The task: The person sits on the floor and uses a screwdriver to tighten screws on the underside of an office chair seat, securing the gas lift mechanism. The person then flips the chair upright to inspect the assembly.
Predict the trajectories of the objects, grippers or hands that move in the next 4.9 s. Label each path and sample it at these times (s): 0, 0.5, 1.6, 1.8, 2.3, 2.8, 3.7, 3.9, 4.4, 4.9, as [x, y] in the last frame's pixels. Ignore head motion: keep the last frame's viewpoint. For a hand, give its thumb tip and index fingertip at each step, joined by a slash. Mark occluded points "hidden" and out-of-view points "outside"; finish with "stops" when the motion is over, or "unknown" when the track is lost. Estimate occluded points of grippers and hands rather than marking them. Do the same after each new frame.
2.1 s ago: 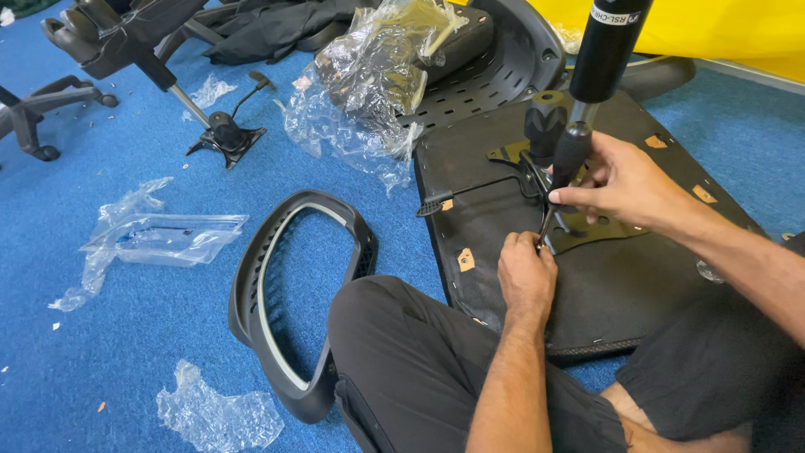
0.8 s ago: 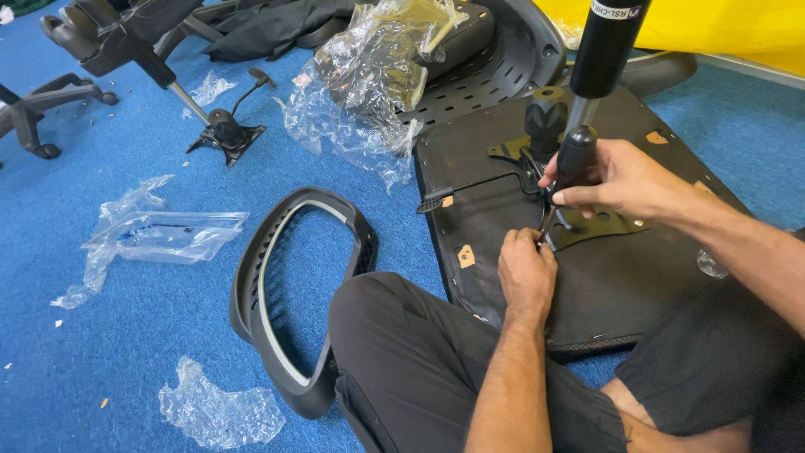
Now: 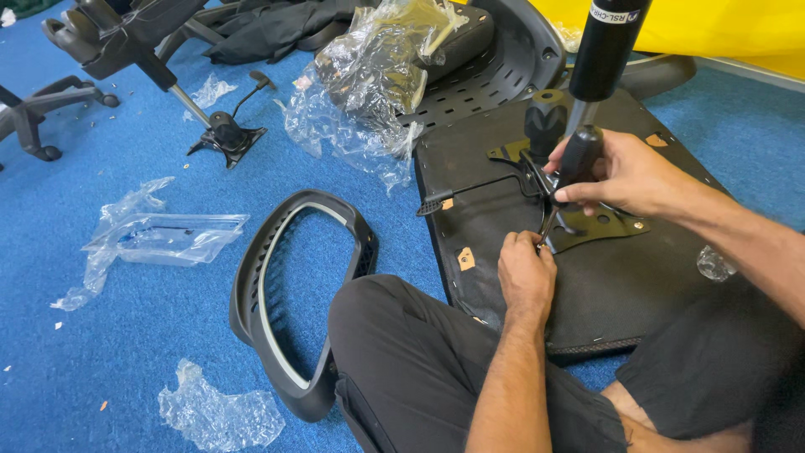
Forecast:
right hand: [557, 197]/[553, 160] [563, 193]/[552, 166] [566, 191]/[549, 162] [549, 200]/[560, 163] [559, 201]/[568, 168] [561, 200]/[564, 165] [570, 196]/[558, 164] [561, 199]/[571, 170] [564, 199]/[576, 165] [564, 200]/[568, 169]

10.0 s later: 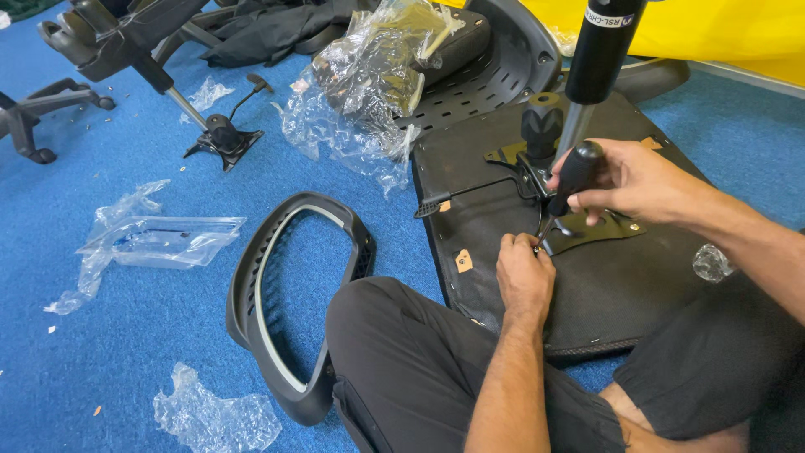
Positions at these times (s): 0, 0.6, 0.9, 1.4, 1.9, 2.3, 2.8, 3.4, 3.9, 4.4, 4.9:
right hand: [566, 204]/[556, 173] [567, 209]/[580, 180] [556, 202]/[554, 172] [566, 201]/[568, 171] [567, 209]/[581, 172] [563, 208]/[565, 182] [572, 211]/[582, 182] [560, 201]/[557, 170] [574, 194]/[560, 167] [574, 199]/[555, 174] [569, 204]/[551, 181]

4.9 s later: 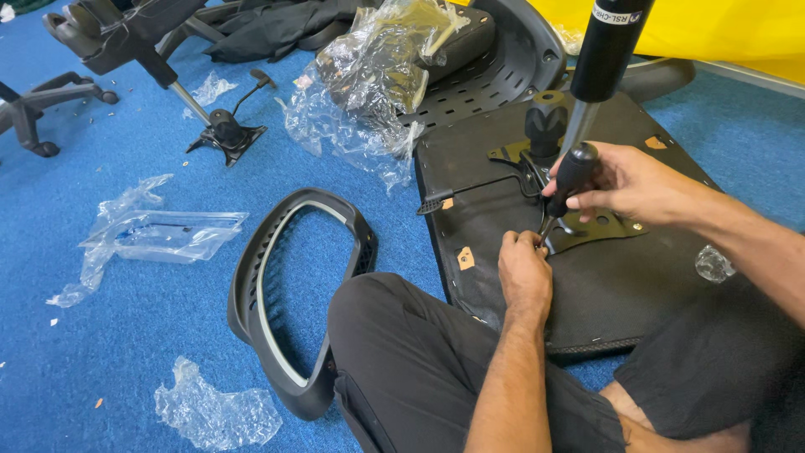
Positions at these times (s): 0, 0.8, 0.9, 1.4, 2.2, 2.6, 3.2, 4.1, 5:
right hand: [573, 202]/[555, 178] [555, 214]/[564, 190] [557, 208]/[557, 180] [564, 191]/[553, 171] [553, 208]/[564, 177] [556, 203]/[558, 174] [557, 206]/[568, 177] [560, 203]/[566, 178] [573, 201]/[556, 176]

